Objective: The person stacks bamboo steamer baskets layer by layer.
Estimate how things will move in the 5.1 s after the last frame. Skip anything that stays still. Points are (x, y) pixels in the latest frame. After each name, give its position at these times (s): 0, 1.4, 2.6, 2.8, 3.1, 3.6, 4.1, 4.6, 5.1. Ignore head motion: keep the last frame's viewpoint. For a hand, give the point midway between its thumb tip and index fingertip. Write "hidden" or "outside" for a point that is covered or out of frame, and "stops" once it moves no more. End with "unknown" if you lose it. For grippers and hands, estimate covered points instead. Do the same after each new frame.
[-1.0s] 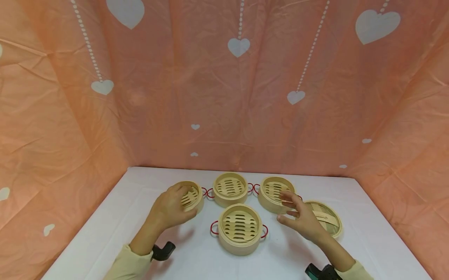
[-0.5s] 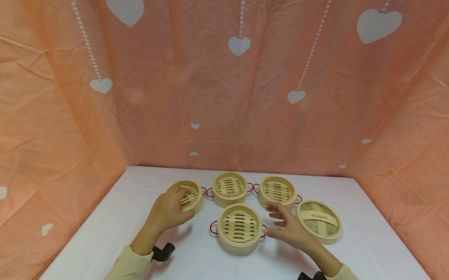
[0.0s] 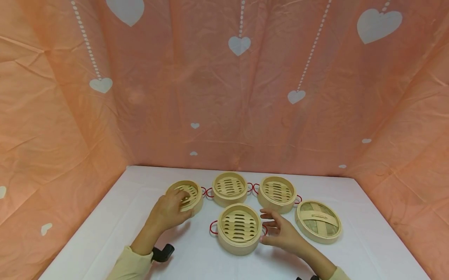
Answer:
bamboo steamer basket with red handles: (185, 198) (185, 197) (182, 197) (182, 196) (184, 194) (192, 193) (201, 193) (210, 195) (214, 196)
left hand: (187, 205) (183, 210) (181, 210) (182, 209) (185, 208) (194, 207) (201, 208) (211, 211) (215, 213)

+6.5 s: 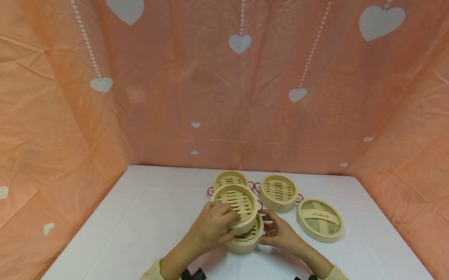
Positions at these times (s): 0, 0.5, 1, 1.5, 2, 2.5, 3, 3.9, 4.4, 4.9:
bamboo steamer basket with red handles: (234, 208) (238, 212) (240, 215) stops
left hand: (232, 226) (236, 231) (237, 234) (238, 234) (238, 235) (239, 234) (236, 230) (217, 205) (213, 196) (212, 191)
right hand: (255, 225) (255, 225) (256, 223) (256, 225) (256, 225) (257, 225) (256, 221) (253, 216) (251, 214) (250, 213)

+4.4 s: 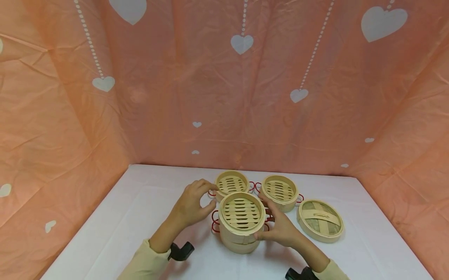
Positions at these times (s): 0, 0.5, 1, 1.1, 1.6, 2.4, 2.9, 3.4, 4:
left hand: (214, 196) (213, 190) (214, 190) (215, 190) (224, 190) (227, 197) stops

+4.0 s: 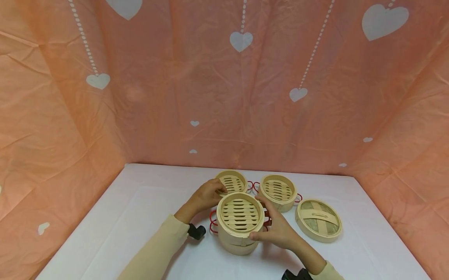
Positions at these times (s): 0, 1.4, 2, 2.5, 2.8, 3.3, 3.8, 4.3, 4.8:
bamboo steamer basket with red handles: (231, 185) (223, 182) (218, 180) (214, 178) (215, 177) (219, 176) (224, 180) (229, 188) (235, 195)
left hand: (224, 198) (214, 194) (209, 191) (207, 190) (207, 189) (209, 189) (212, 195) (217, 204) (222, 212)

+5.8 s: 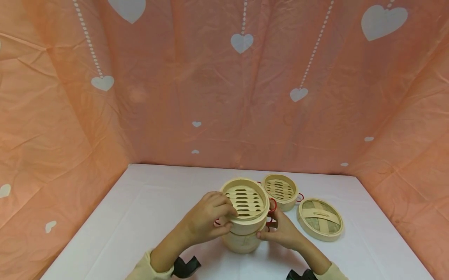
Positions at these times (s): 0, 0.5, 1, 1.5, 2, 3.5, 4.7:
left hand: (231, 221) (231, 222) (231, 222) (231, 222) (232, 222) (227, 205) (228, 205)
right hand: (255, 218) (255, 218) (255, 216) (255, 216) (255, 216) (274, 202) (272, 200)

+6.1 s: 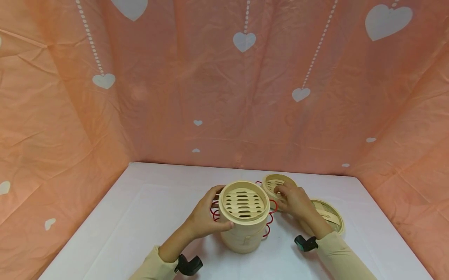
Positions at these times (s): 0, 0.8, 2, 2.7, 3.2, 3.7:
bamboo steamer basket with red handles: (279, 191) (278, 184) (277, 171) (273, 171) (266, 176) (259, 180)
right hand: (273, 198) (277, 191) (279, 181) (276, 180) (268, 185) (261, 192)

